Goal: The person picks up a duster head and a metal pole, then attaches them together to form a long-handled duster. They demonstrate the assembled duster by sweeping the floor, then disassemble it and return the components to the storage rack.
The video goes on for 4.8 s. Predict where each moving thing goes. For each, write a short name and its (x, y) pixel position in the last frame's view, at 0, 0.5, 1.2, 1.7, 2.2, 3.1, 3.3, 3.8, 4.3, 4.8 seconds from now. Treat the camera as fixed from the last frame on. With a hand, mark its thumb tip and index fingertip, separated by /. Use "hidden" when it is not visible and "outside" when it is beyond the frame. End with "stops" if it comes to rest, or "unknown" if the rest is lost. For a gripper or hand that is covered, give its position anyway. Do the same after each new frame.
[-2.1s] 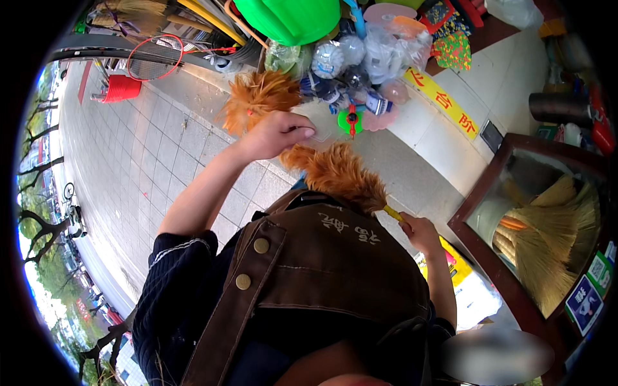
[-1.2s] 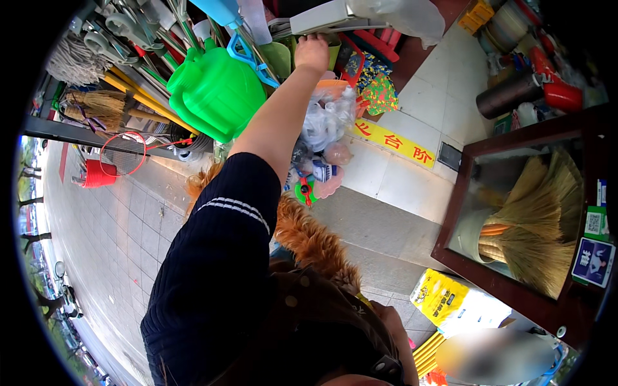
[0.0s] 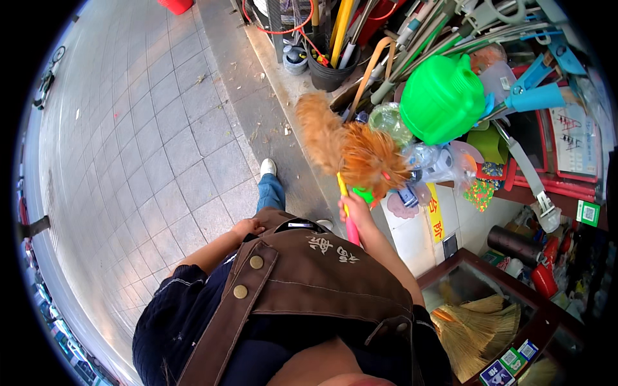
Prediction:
tan feather duster with yellow and pink handle: (324, 143) (323, 80) (323, 101) (330, 94) (301, 118) (278, 128) (275, 150) (285, 159) (286, 153) (283, 145)
long shiny metal pole: hidden hidden hidden hidden (350, 89) (350, 89) (350, 89) (355, 83) (336, 73) (305, 13)
left hand: (263, 230)/(258, 228) (227, 194)/(227, 194) (248, 110)/(248, 113) (316, 60)/(308, 70) (327, 62)/(331, 68) (271, 105)/(273, 106) (317, 95)/(319, 94) (347, 92)/(344, 90) (298, 99)/(295, 95) (247, 97)/(248, 93)
right hand: (342, 197)/(342, 201) (297, 109)/(297, 111) (303, 129)/(307, 129) (301, 109)/(307, 110) (260, 152)/(272, 151) (266, 189)/(275, 183) (264, 214)/(271, 207) (255, 223)/(265, 217) (250, 213)/(260, 209) (247, 204)/(257, 200)

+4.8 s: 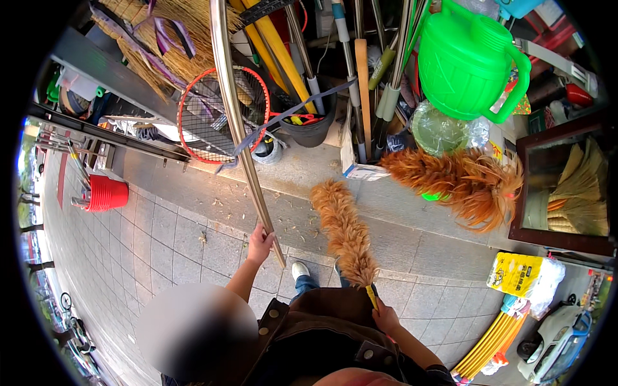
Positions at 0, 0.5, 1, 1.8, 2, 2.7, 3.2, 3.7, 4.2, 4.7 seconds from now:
tan feather duster with yellow and pink handle: (346, 236) (353, 231) (338, 64) (364, 132) (378, 185) hidden hidden (363, 203) (366, 205) (368, 207)
long shiny metal pole: (232, 106) (164, 79) (72, 83) hidden hidden hidden outside hidden hidden outside
left hand: (273, 235)/(268, 230) (282, 141)/(275, 131) (254, 154)/(246, 146) (276, 20)/(271, 17) (278, 15)/(271, 13) outside (207, 16)/(201, 20) unknown
right hand: (374, 311)/(377, 299) (401, 316)/(401, 300) (356, 124)/(360, 117) (387, 206)/(390, 198) (425, 290)/(426, 277) unknown

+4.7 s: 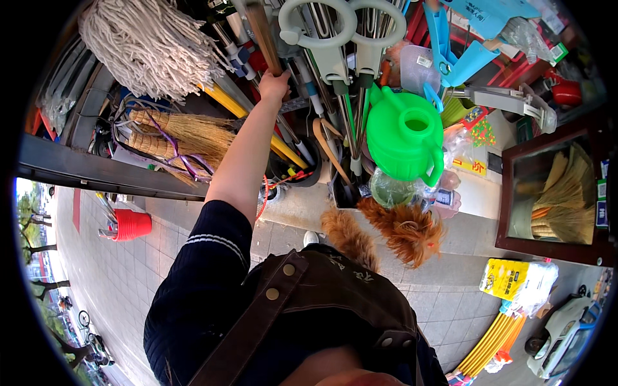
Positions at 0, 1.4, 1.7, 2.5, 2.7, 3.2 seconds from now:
tan feather duster with yellow and pink handle: (350, 239) (344, 225) (338, 220) (336, 274) (341, 278) (347, 264)
grey sponge mop with steel handle: (483, 96) (483, 96) (483, 96) (473, 76) (514, 59) (555, 73)
left hand: (291, 71)/(284, 75) (318, 115)/(325, 115) (382, 254)/(394, 236) (362, 252)/(353, 254) (363, 255)/(354, 257) (373, 251)/(363, 251)
right hand: (375, 292)/(377, 289) (384, 279)/(382, 270) (398, 246)/(391, 242) (465, 72)/(466, 73) (528, 57)/(528, 59) unknown

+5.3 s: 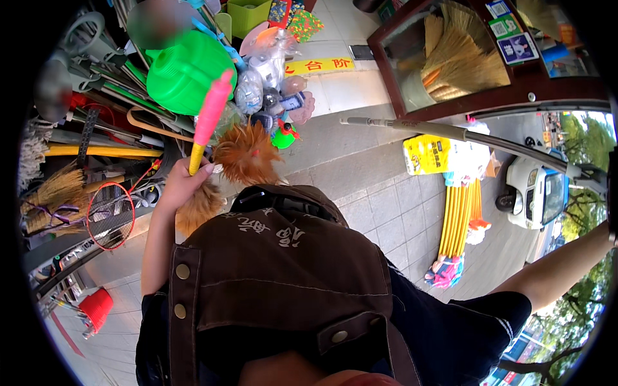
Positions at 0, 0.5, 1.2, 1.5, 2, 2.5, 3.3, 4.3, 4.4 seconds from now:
tan feather duster with yellow and pink handle: (198, 201) (314, 248) (384, 282) (375, 285) (370, 277) (378, 256) (348, 268) (365, 286) (362, 283)
grey sponge mop with steel handle: hidden (486, 235) (453, 347) (441, 368) (429, 359) (414, 371) (426, 365) stops
left hand: (211, 167)/(206, 174) (237, 248)/(241, 239) (381, 267)/(370, 270) (379, 271)/(371, 273) (372, 255)/(362, 261) (364, 242)/(357, 247) (351, 251)/(344, 257) (354, 270)/(347, 275) (353, 267)/(346, 272)

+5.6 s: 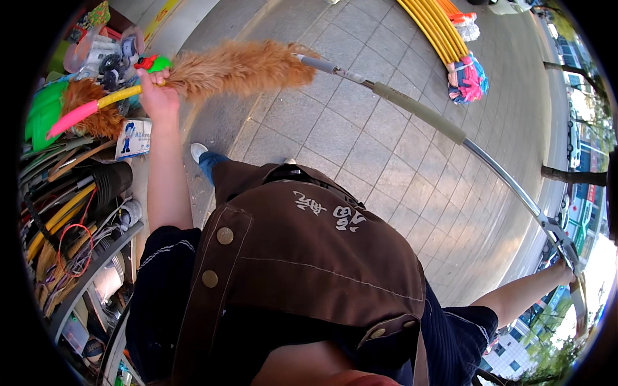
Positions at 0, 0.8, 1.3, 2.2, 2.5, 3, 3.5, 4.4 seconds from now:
tan feather duster with yellow and pink handle: (212, 72) (260, 69) (382, 69) outside outside (225, 78) (248, 83) (246, 54)
grey sponge mop with steel handle: (512, 185) (511, 187) (500, 177) (486, 152) (462, 115) (471, 143) (465, 146) (427, 96)
left hand: (138, 72)/(148, 82) (214, 47)/(219, 62) (234, 32)/(242, 58) outside unknown
right hand: (578, 267)/(575, 266) (573, 279)/(576, 262) (561, 250)/(567, 228) (528, 169)/(522, 154) (471, 108)/(490, 101) (421, 103)/(449, 78) (413, 99)/(440, 75) (429, 75)/(444, 60)

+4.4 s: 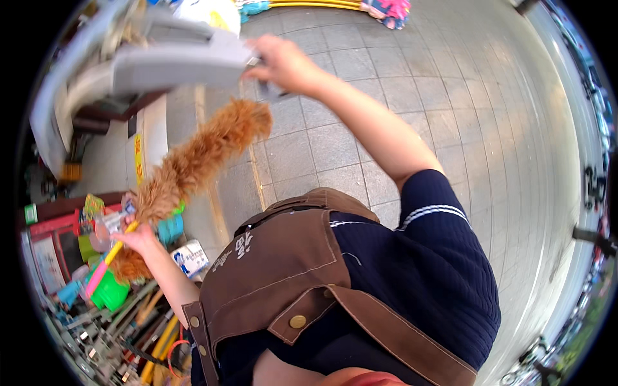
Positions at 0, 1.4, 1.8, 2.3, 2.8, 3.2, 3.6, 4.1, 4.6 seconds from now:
tan feather duster with yellow and pink handle: (183, 169) (163, 207) (151, 212) (180, 159) (175, 187) (169, 191) (191, 168) (207, 172) (206, 194)
grey sponge mop with steel handle: (268, 85) (421, 34) (407, 39) (349, 48) (295, 120) (289, 143) (222, 168) (212, 154) (246, 127)
left hand: (110, 240)/(121, 216) (140, 267)/(148, 258) (121, 270)/(130, 262) (127, 181)/(136, 168) (108, 189)/(116, 174) (107, 186)/(114, 167) (167, 140)/(167, 127) (197, 142)/(189, 132) (168, 171)/(178, 174)

